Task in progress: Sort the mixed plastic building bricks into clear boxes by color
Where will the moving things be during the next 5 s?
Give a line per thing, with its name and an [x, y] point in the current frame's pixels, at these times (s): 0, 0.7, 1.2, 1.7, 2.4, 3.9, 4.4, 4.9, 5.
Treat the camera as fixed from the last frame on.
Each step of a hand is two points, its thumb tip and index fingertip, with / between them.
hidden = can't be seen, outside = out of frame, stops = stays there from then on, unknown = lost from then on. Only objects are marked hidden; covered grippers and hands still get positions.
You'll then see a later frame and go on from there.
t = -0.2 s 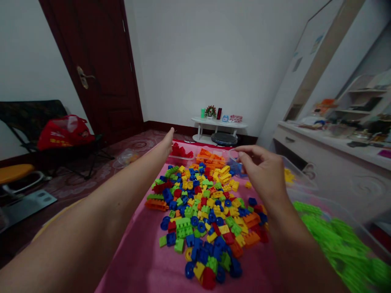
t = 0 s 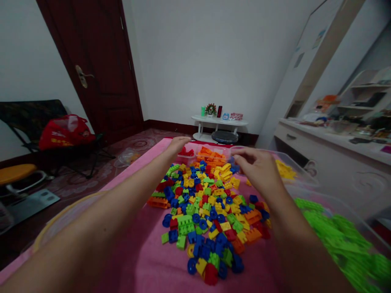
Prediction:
handful of red bricks: hidden hidden hidden [215, 178] [213, 183] [210, 179] [215, 181] [173, 150] [173, 150]
left hand: [192, 139]/[190, 140] [191, 186]/[197, 184] [190, 177]/[190, 177] [196, 173]/[201, 170] [198, 192]/[197, 185] [202, 166]/[203, 157] [200, 153]/[205, 155] [153, 140]/[152, 138] [153, 140]/[152, 138]
right hand: [236, 157]/[230, 155] [219, 191]/[208, 186] [212, 178]/[204, 164] [213, 179]/[212, 179] [214, 183]/[212, 178] [216, 165]/[208, 167] [217, 165]/[214, 168] [201, 125]/[189, 134] [199, 129]/[190, 138]

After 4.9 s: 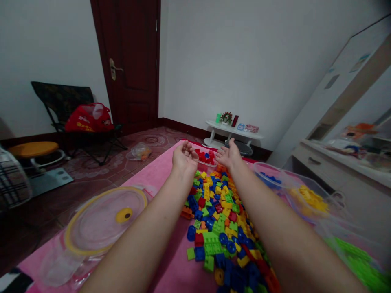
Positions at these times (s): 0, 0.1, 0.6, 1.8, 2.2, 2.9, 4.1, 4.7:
pile of mixed plastic bricks: [219, 224] [219, 224] [230, 219] [228, 227] [228, 226] [235, 231] stops
yellow brick: hidden hidden hidden hidden hidden hidden [246, 181] [239, 173]
yellow brick: hidden hidden hidden hidden hidden hidden [256, 186] [256, 177]
left hand: [187, 145]/[187, 142] [187, 144]/[187, 142] [183, 144]/[182, 141] [236, 198]/[236, 192] [235, 198]/[235, 195] [236, 198]/[236, 196] [253, 190]/[242, 182] [243, 180]/[236, 172]
right hand: [234, 136]/[220, 142] [232, 140]/[219, 147] outside/[194, 258] [248, 191]/[244, 188] [244, 190]/[246, 186] [262, 195]/[267, 196] [247, 191]/[244, 188] [249, 179]/[249, 180]

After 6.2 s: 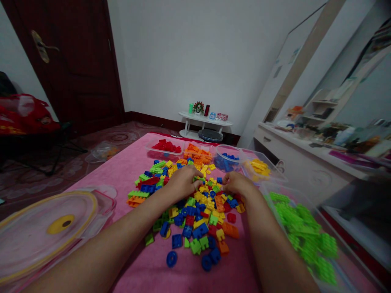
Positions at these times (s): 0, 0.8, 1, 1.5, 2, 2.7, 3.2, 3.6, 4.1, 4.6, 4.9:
handful of yellow bricks: hidden [222, 170] [217, 176] [234, 163] [259, 165] hidden hidden hidden hidden hidden hidden
left hand: [201, 182]/[202, 177] [190, 169]/[192, 166] [191, 172]/[192, 168] [193, 175]/[196, 172] [195, 181]/[197, 181] stops
right hand: [223, 190]/[225, 187] [219, 171]/[217, 169] [215, 180]/[214, 177] [233, 155]/[233, 157] [261, 146]/[259, 147] [228, 182]/[220, 176] [224, 175]/[218, 174] [216, 184]/[212, 184] [231, 152]/[233, 146] [248, 209]/[234, 194] [239, 204]/[231, 195]

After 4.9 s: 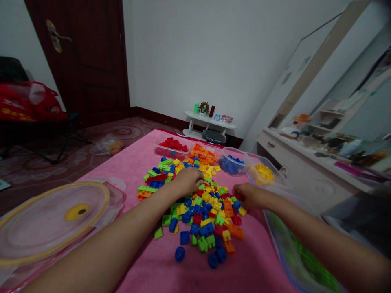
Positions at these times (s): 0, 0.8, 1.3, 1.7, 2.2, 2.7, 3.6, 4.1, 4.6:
handful of blue bricks: hidden hidden hidden hidden hidden hidden [203, 170] [216, 174] [237, 159]
left hand: [202, 182]/[203, 182] [201, 172]/[200, 169] unknown
right hand: [244, 207]/[236, 198] [213, 189]/[208, 184] [214, 174]/[212, 174] [214, 170]/[211, 171] [208, 194]/[206, 185] [211, 173]/[209, 172] [213, 163]/[204, 166] [219, 162]/[217, 164] [246, 134]/[241, 141]

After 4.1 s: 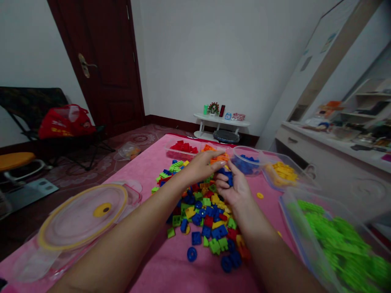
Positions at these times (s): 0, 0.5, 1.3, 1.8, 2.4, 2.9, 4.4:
handful of blue bricks: [226, 175] [249, 158] hidden hidden hidden hidden hidden
handful of green bricks: hidden hidden hidden hidden hidden [220, 173] [311, 204]
left hand: [224, 163]/[226, 154] [212, 163]/[214, 161] [203, 196]/[207, 186] [207, 173]/[209, 172] [205, 184]/[208, 179] [217, 169]/[224, 166] [187, 191]/[192, 189]
right hand: [228, 162]/[225, 165] [257, 132]/[252, 139] [222, 207]/[221, 198] [231, 183]/[220, 170] [225, 184]/[223, 181] [226, 164]/[218, 169] [312, 206]/[309, 193]

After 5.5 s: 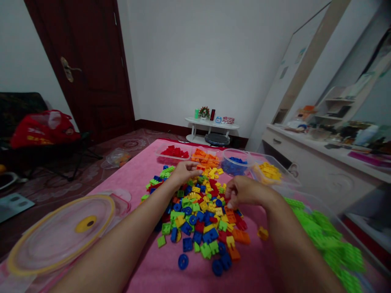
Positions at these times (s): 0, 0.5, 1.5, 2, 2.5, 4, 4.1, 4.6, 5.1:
orange brick: [200, 168] [209, 171] [214, 152] hidden hidden hidden hidden hidden hidden
small blue brick: hidden hidden hidden hidden hidden hidden hidden [181, 178] [196, 168]
small blue brick: hidden hidden hidden hidden hidden [210, 185] [209, 185] [206, 178] [212, 170]
left hand: [205, 173]/[201, 167] [208, 176]/[207, 167] [204, 192]/[205, 181] [204, 193]/[205, 183] [204, 194]/[205, 185] [171, 190]/[179, 179] [172, 190]/[179, 180] [179, 186]/[184, 178] [195, 174]/[198, 165]
right hand: [230, 207]/[228, 201] [218, 179]/[218, 178] [215, 152]/[217, 148] [209, 173]/[207, 172] [226, 208]/[218, 199] [211, 188]/[212, 185] [211, 189]/[212, 185] [205, 182]/[209, 179] [212, 169]/[214, 169]

